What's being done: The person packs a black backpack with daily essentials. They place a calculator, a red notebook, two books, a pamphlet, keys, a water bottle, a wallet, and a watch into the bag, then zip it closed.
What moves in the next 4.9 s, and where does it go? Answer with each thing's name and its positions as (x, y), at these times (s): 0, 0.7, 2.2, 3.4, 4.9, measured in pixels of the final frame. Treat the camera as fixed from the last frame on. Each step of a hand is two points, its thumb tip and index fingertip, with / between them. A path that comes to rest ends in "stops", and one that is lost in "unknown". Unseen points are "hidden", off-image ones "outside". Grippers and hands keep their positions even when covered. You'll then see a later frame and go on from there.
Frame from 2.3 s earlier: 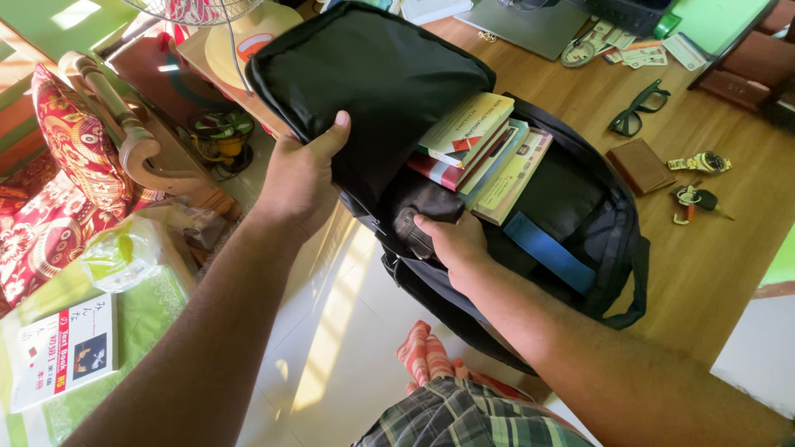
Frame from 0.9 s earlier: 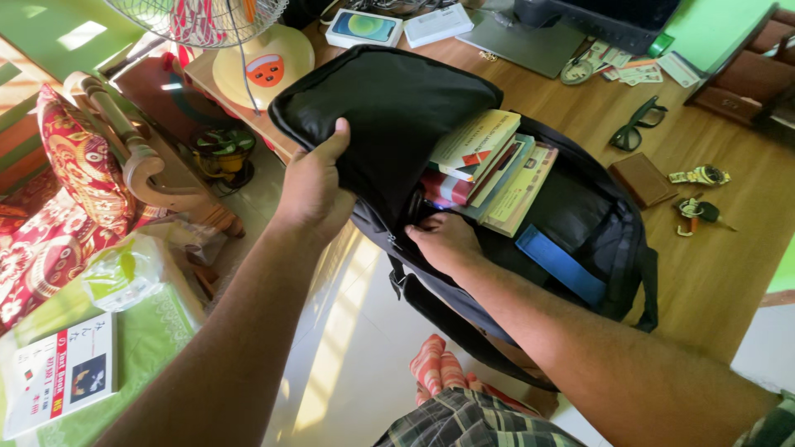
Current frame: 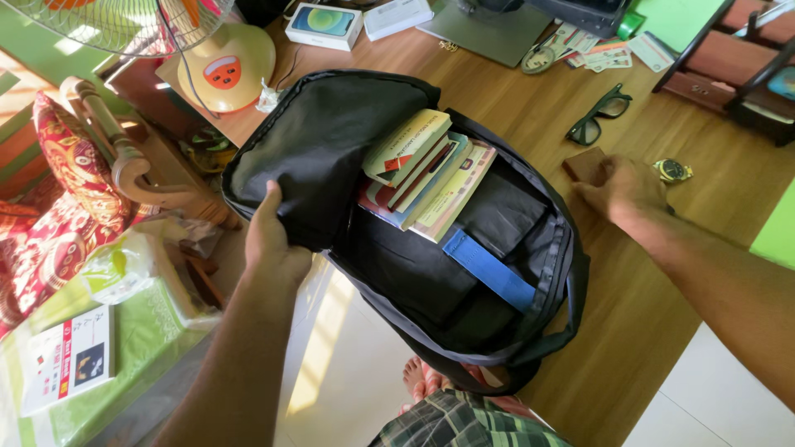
black backpack: (410, 223) (420, 224) (409, 221) (420, 213) (427, 226)
brown leather wallet: (590, 170) (577, 180) (351, 247) hidden hidden
left hand: (272, 182)/(288, 183) (327, 181)/(250, 178) (305, 175)/(295, 163) (322, 164)/(315, 143) (368, 234)/(319, 251)
right hand: (577, 190)/(605, 168) (600, 155)/(551, 165) (372, 237)/(375, 230) (347, 205)/(356, 211) (627, 217)/(635, 218)

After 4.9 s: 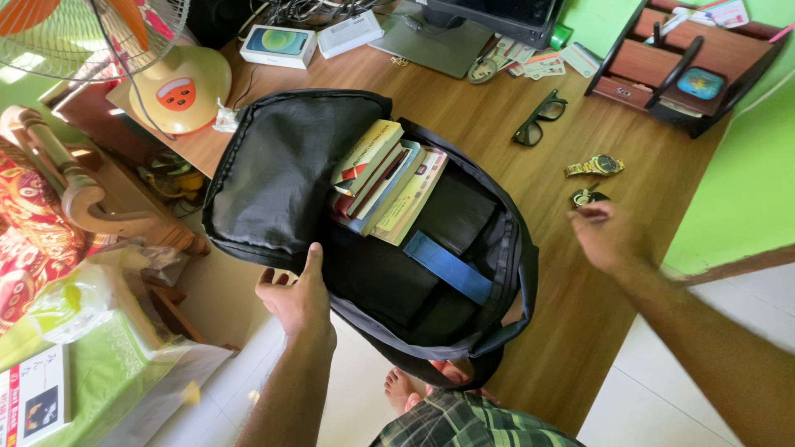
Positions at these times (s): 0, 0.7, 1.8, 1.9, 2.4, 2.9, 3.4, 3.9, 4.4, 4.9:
black backpack: (379, 236) (375, 231) (338, 250) stops
gold metal wristwatch: (599, 165) (599, 165) (591, 180) (576, 185) (465, 244) (437, 239) (422, 251) stops
left hand: (318, 249)/(271, 269) (249, 210)/(231, 204) (253, 273)/(272, 288) (308, 270)/(321, 285) (419, 236)/(455, 248) (385, 257)/(405, 251) (394, 232)/(407, 229) (403, 235)/(414, 226) (390, 232)/(418, 239) (406, 226)/(424, 229)
right hand: (569, 215)/(577, 216) (553, 195)/(560, 185) (587, 170)/(593, 168) (579, 177)/(584, 174) (482, 235)/(455, 224) (470, 223)/(438, 205) (462, 241)/(443, 239) (430, 275)/(429, 240) (436, 289)/(442, 269) (435, 276)/(433, 256)

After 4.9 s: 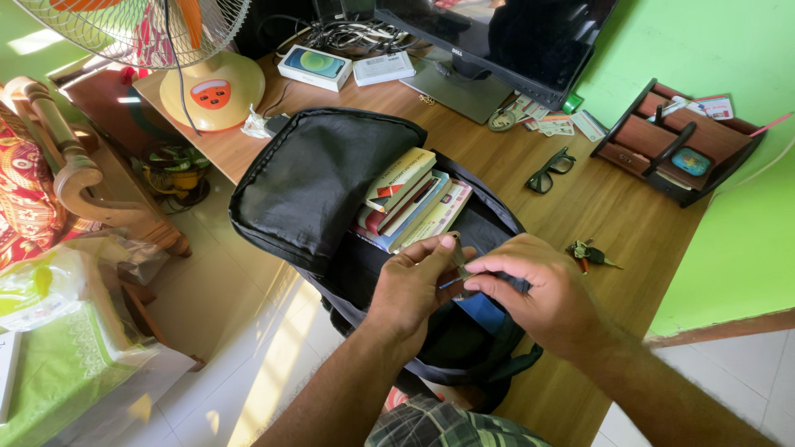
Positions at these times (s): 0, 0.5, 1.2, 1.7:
left hand: (445, 239)/(457, 245) (446, 235)/(473, 242) (460, 269)/(438, 204) (485, 287)/(424, 248)
right hand: (471, 286)/(473, 267) (474, 261)/(479, 234) (488, 251)/(466, 268) (478, 264)/(465, 269)

